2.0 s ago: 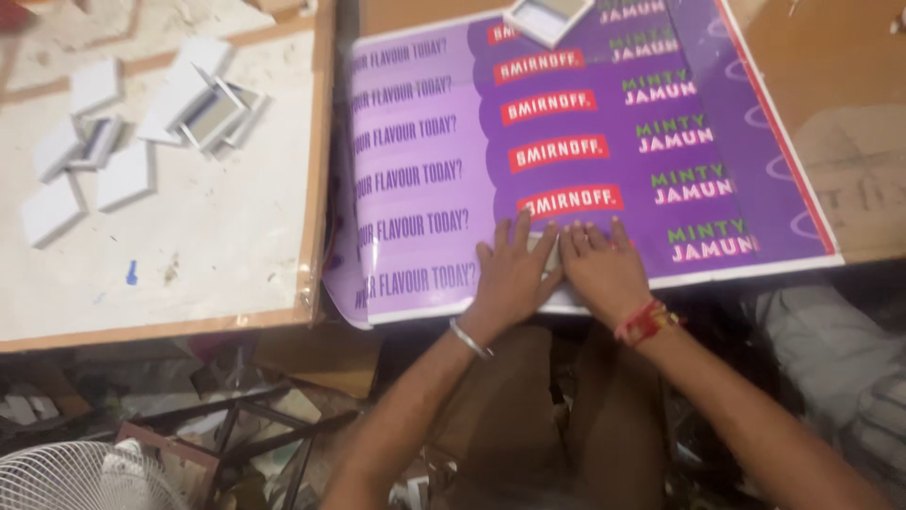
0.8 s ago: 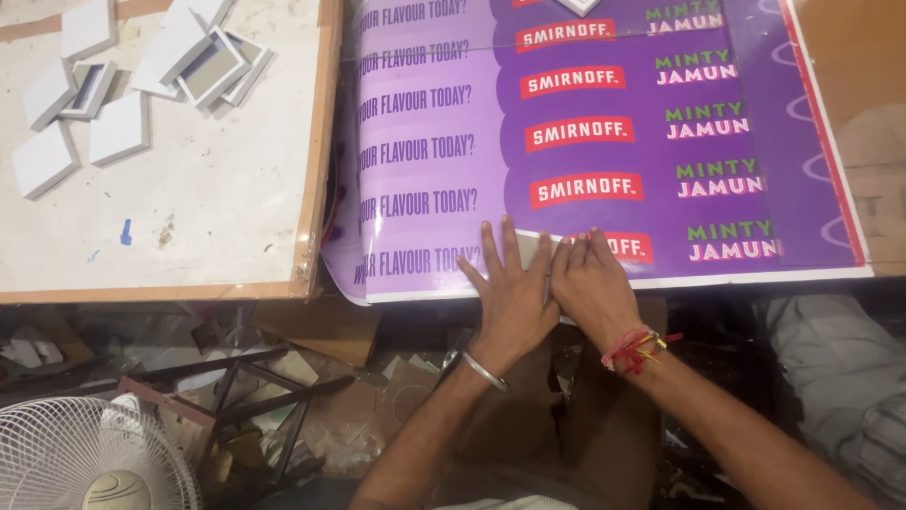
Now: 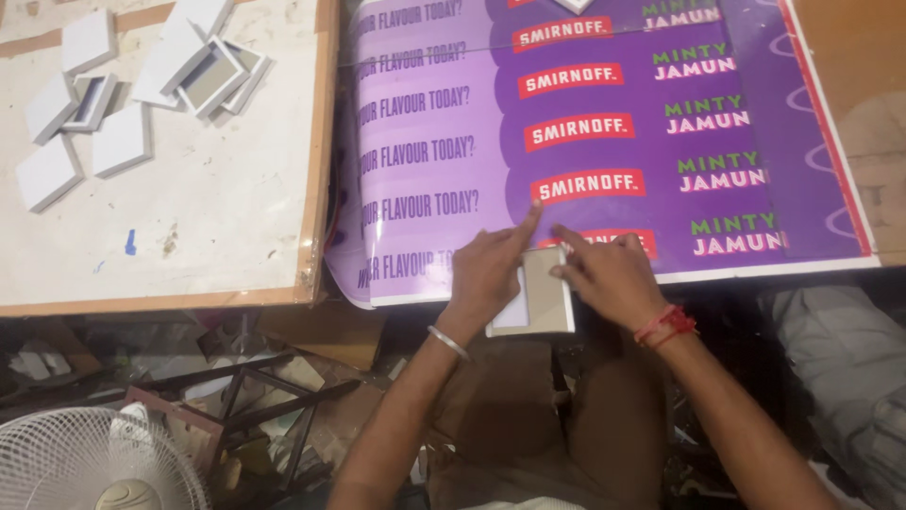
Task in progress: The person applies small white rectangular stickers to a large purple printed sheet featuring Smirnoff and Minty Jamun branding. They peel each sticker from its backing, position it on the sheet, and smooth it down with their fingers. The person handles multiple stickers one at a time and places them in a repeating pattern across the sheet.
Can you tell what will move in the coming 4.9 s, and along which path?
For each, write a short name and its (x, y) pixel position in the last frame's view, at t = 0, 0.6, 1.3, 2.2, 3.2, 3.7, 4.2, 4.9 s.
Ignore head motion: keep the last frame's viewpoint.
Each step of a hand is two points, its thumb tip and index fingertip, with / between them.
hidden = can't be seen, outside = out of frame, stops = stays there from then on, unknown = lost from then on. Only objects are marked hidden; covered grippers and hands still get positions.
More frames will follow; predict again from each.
small white-edged cardboard tray: (531, 292) (528, 294) (529, 299) (526, 297) (527, 265) (547, 261) (546, 255) (549, 263)
left hand: (521, 253)/(533, 198) (527, 259)/(535, 199) (525, 266)/(541, 250) (503, 293)/(486, 246) (512, 307)/(468, 266) (517, 262)/(527, 211) (536, 252)/(521, 197) (501, 240)/(502, 185)
right hand: (554, 273)/(553, 231) (569, 254)/(567, 249) (555, 279)/(568, 263) (548, 291)/(559, 263) (551, 305)/(571, 303) (562, 313)/(543, 231) (563, 311)/(539, 219) (557, 306)/(545, 231)

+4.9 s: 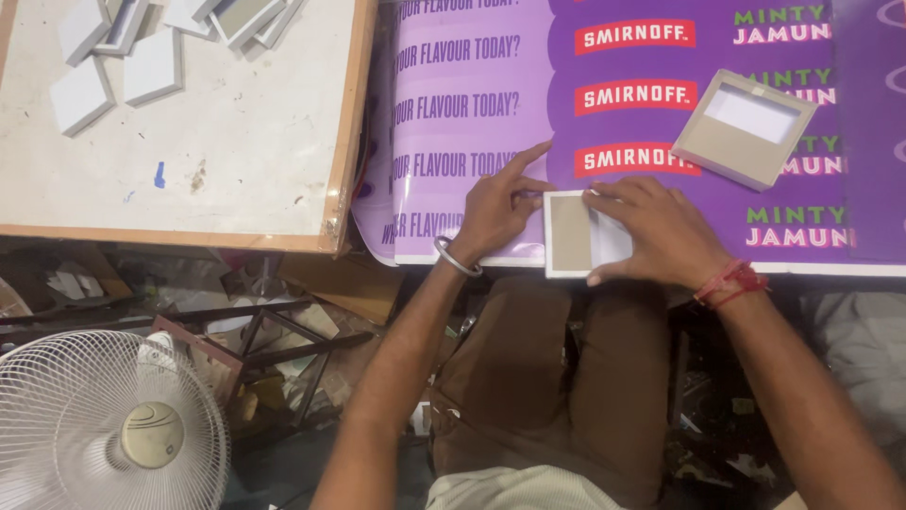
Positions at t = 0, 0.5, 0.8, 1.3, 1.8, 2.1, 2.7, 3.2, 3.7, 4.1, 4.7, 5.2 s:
small white-edged cardboard tray: (589, 234) (603, 254) (603, 271) (603, 281) (608, 284) (612, 288) (620, 295) (615, 293) (613, 303) (614, 346) (651, 346) hidden
left hand: (539, 205)/(548, 145) (551, 224)/(561, 205) (549, 242)/(558, 230) (548, 248)/(556, 238) (535, 246)/(559, 237) (600, 304)/(585, 230) (625, 348)/(582, 247) (625, 317)/(587, 229) (598, 296)/(581, 263) (600, 315)/(590, 286) (602, 318)/(610, 291) (594, 280)/(607, 253)
right hand: (593, 280)/(589, 199) (645, 223)/(631, 195) (643, 240)/(640, 226) (643, 250)/(640, 234) (664, 250)/(646, 243) (668, 253)/(647, 242) (654, 249)/(649, 245) (652, 248)/(650, 249) (653, 256)/(648, 256) (646, 280)/(636, 268) (637, 291)/(630, 287) (687, 245)/(693, 238)

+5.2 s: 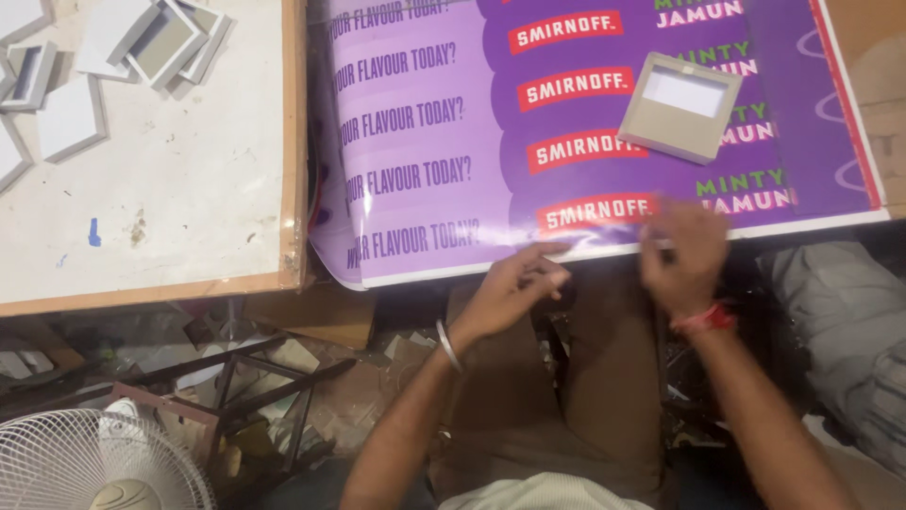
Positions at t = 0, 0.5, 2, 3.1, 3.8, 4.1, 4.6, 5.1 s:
small white-edged cardboard tray: (681, 108) (537, 181) (543, 224) (546, 232) (543, 248) (548, 253) (534, 256) (527, 255)
left hand: (559, 274)/(568, 244) (511, 246)/(518, 219) (506, 251)/(484, 203) (536, 269)/(499, 231) (514, 247)/(503, 201) (545, 249)/(538, 197) (536, 263)/(487, 217) (537, 261)/(494, 214)
right hand: (643, 225)/(647, 217) (530, 249)/(526, 209) (536, 281)/(525, 241) (551, 265)/(526, 244) (556, 300)/(528, 243) (559, 305)/(544, 197) (562, 301)/(535, 222) (551, 305)/(538, 228)

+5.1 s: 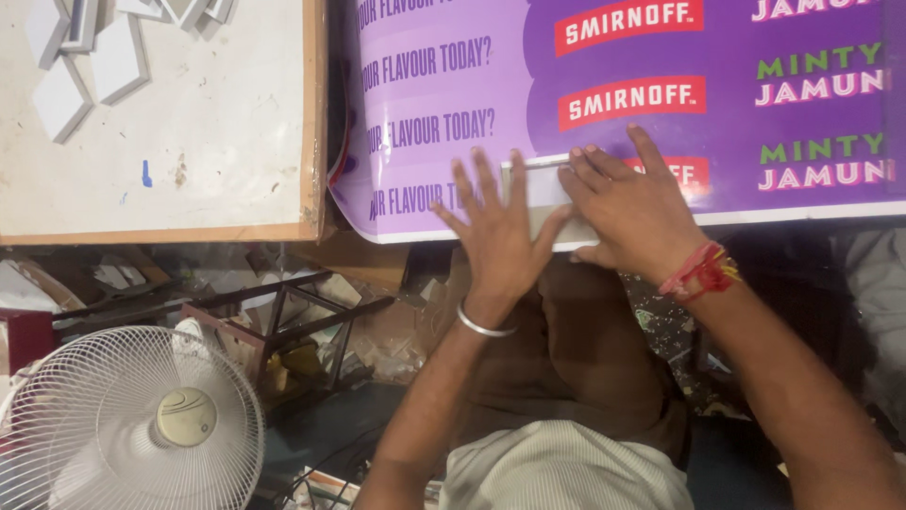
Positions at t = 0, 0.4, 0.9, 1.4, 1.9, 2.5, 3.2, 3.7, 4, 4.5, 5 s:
small white-edged cardboard tray: (552, 203) (542, 204) (555, 210) (543, 222) (540, 227) (520, 215) (516, 186) (525, 212) (526, 205) (548, 211) (540, 216)
left hand: (565, 210)/(519, 155) (534, 205)/(509, 152) (550, 207)/(540, 160) (559, 232)/(509, 170) (503, 235)/(489, 180) (518, 218)/(472, 168) (510, 219)/(453, 174) (518, 194)/(511, 127) (531, 216)/(507, 157) (529, 212)/(509, 146) (516, 211)/(500, 154)
right hand: (579, 258)/(569, 171) (568, 285)/(553, 188) (602, 251)/(555, 151) (577, 273)/(560, 171) (574, 272)/(562, 175) (537, 261)/(551, 171) (548, 263)/(556, 223) (547, 264)/(525, 153) (544, 259)/(533, 158) (574, 173)/(562, 154) (586, 178)/(583, 163)

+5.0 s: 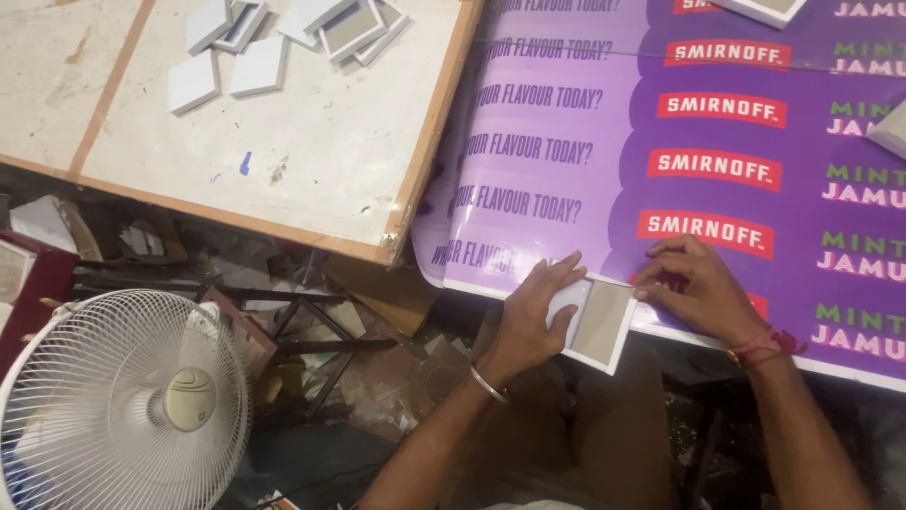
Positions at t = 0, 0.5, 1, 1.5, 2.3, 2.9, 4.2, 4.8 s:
small white-edged cardboard tray: (590, 319) (593, 324) (594, 325) (587, 323) (568, 317) (585, 331) hidden hidden
small grey cardboard tray: hidden (773, 273) (773, 273) (773, 273) (773, 273) (773, 273) (776, 296) (671, 307)
left hand: (572, 308)/(576, 257) (575, 311)/(585, 272) (574, 310)/(583, 272) (580, 313)/(591, 268) (647, 357)/(593, 271) (615, 387)/(603, 283) (657, 358)/(642, 267) (626, 321)/(633, 262)
right hand: (637, 299)/(636, 285) (639, 306)/(645, 297) (639, 304)/(640, 275) (622, 334)/(625, 286) (612, 336)/(622, 300) (621, 351)/(633, 319) (718, 325)/(756, 295) (646, 358)/(651, 316)

